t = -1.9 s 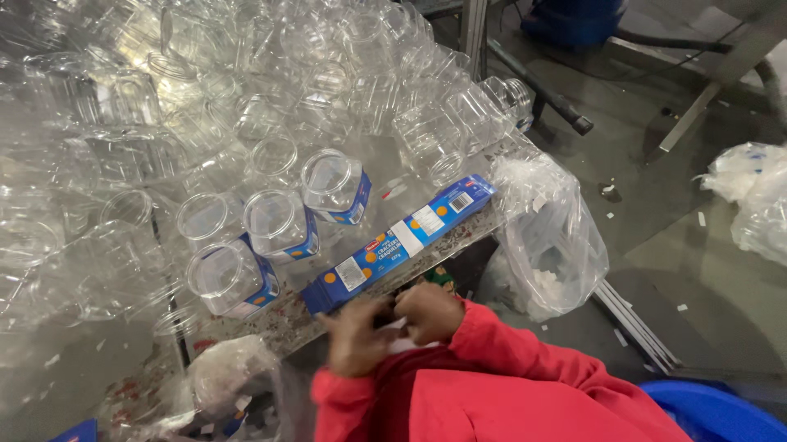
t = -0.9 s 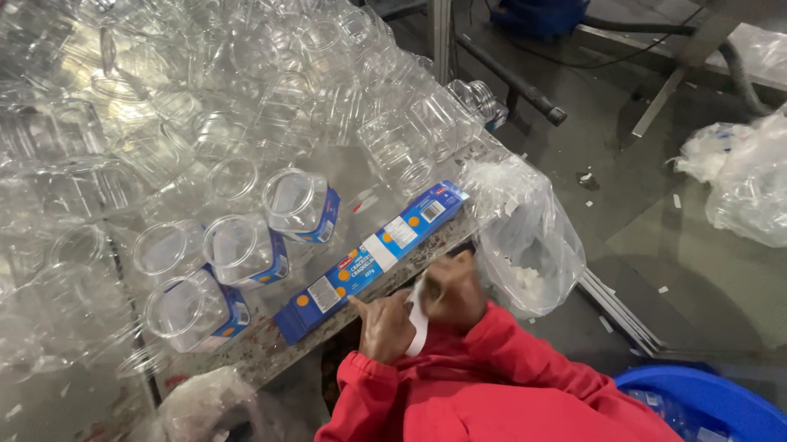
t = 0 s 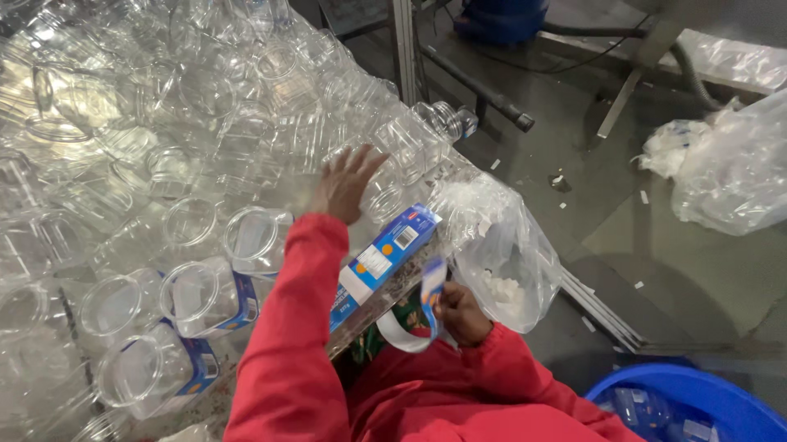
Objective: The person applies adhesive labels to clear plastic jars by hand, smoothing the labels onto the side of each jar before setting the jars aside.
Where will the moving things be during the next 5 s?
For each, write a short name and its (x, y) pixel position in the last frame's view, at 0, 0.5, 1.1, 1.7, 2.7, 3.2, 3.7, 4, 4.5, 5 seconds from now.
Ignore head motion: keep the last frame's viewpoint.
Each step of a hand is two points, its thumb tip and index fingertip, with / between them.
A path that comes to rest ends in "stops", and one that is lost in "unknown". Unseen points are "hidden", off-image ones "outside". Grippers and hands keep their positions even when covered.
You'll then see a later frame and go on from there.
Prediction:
blue printed adhesive label: (421, 317) (465, 318) (285, 377) (251, 355) (268, 403) outside outside outside (208, 303) (223, 352)
clear plastic jar: (369, 182) (353, 208) (289, 322) (284, 320) (288, 320) (234, 369) (257, 386) (232, 397) (201, 290) (213, 323)
left hand: (352, 203)/(385, 159) (352, 242)/(341, 173) (258, 321)/(270, 301) (264, 305)/(271, 312) (302, 332)/(282, 328) (293, 334)/(272, 345) (325, 349)/(311, 361) (303, 341)/(280, 360) (269, 262)/(239, 242) (302, 313)/(278, 274)
right hand: (433, 310)/(426, 294) (472, 315)/(462, 302) (345, 305)/(343, 296) (349, 298)/(326, 261) (328, 327)/(320, 296) (335, 340)/(331, 340) (341, 307)/(345, 293) (336, 288)/(340, 274) (329, 325)/(307, 284) (333, 329)/(308, 295)

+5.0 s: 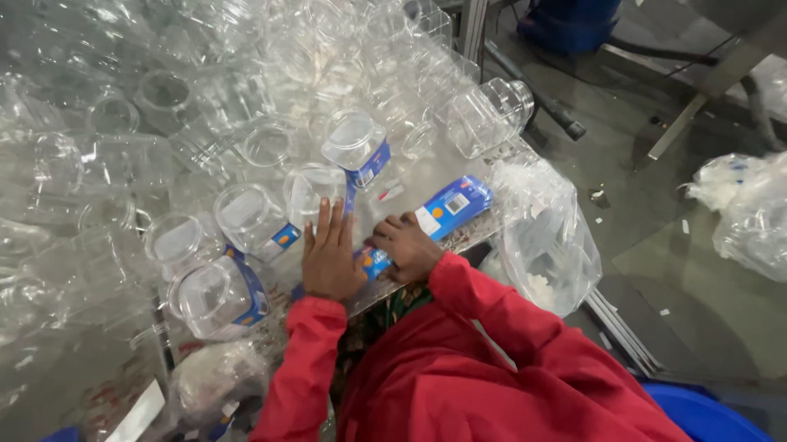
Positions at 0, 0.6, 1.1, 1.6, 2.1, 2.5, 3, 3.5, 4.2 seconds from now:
blue printed adhesive label: (393, 242) (393, 242) (399, 246) (312, 320) (369, 318) (384, 334) (354, 305) (372, 350) (426, 315)
left hand: (364, 255)/(349, 215) (360, 293)/(356, 277) (357, 281)/(352, 270) (248, 353)/(245, 335) (356, 341)/(348, 326) (375, 319)/(375, 318) (343, 299)/(346, 295) (326, 334)/(325, 316) (415, 310)/(419, 307)
right hand: (386, 277)/(369, 243) (385, 281)/(367, 252) (375, 275)/(368, 252) (374, 289)/(362, 281) (395, 300)/(380, 295) (389, 313)/(378, 298) (411, 296)/(399, 286) (415, 339)/(408, 326) (433, 302)/(434, 297)

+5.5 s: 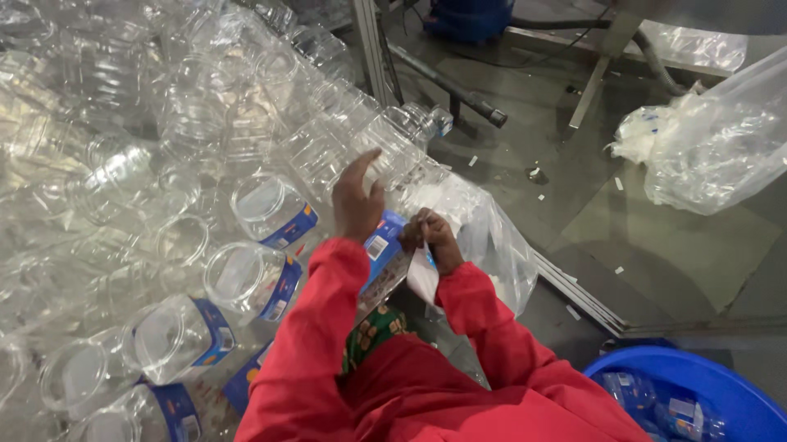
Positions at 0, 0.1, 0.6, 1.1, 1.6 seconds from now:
blue printed adhesive label: (422, 270) (422, 268) (423, 269) (367, 271) (317, 317)
clear plastic jar: (393, 144) (393, 144) (388, 159) (313, 305) (312, 305)
left hand: (377, 184)/(379, 156) (397, 162)/(386, 126) (398, 193)/(364, 138) (349, 337)/(292, 309) (260, 316)/(269, 324)
right hand: (421, 229)/(417, 228) (423, 222)/(419, 225) (425, 225)/(420, 221) (374, 269)/(371, 255) (337, 313)/(314, 270)

